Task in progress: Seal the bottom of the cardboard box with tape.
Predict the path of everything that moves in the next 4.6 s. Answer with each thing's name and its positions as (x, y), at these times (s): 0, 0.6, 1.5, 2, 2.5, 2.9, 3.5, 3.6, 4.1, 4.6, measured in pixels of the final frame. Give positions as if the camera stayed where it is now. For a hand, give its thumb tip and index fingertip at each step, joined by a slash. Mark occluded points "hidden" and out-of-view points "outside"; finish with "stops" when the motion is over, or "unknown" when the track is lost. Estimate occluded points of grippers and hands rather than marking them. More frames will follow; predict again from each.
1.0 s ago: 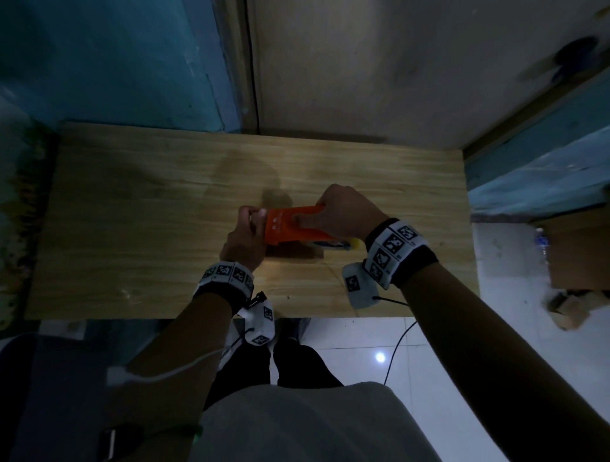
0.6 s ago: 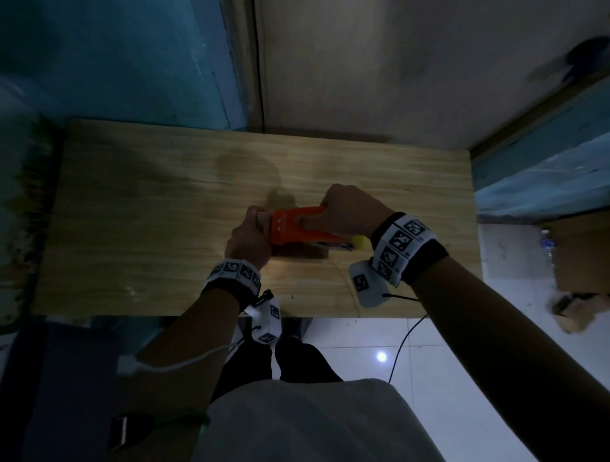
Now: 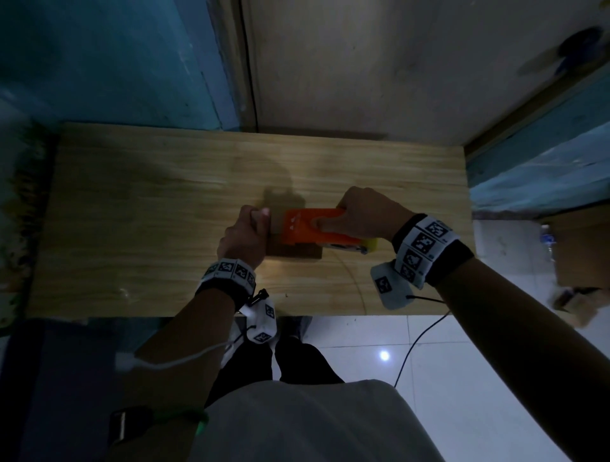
orange tape dispenser with tape roll: (324, 229) (362, 232) (386, 240) (359, 236) (348, 234) (340, 248) (364, 218) (361, 221) stops
right hand: (311, 221)/(347, 229) (356, 227)/(376, 238) (380, 235)/(398, 244) (346, 230)/(373, 232) (339, 221)/(365, 225) (331, 237)/(351, 243) (353, 236)/(363, 230) (349, 239)/(360, 231) (323, 221)/(328, 197) (285, 216)/(294, 190)

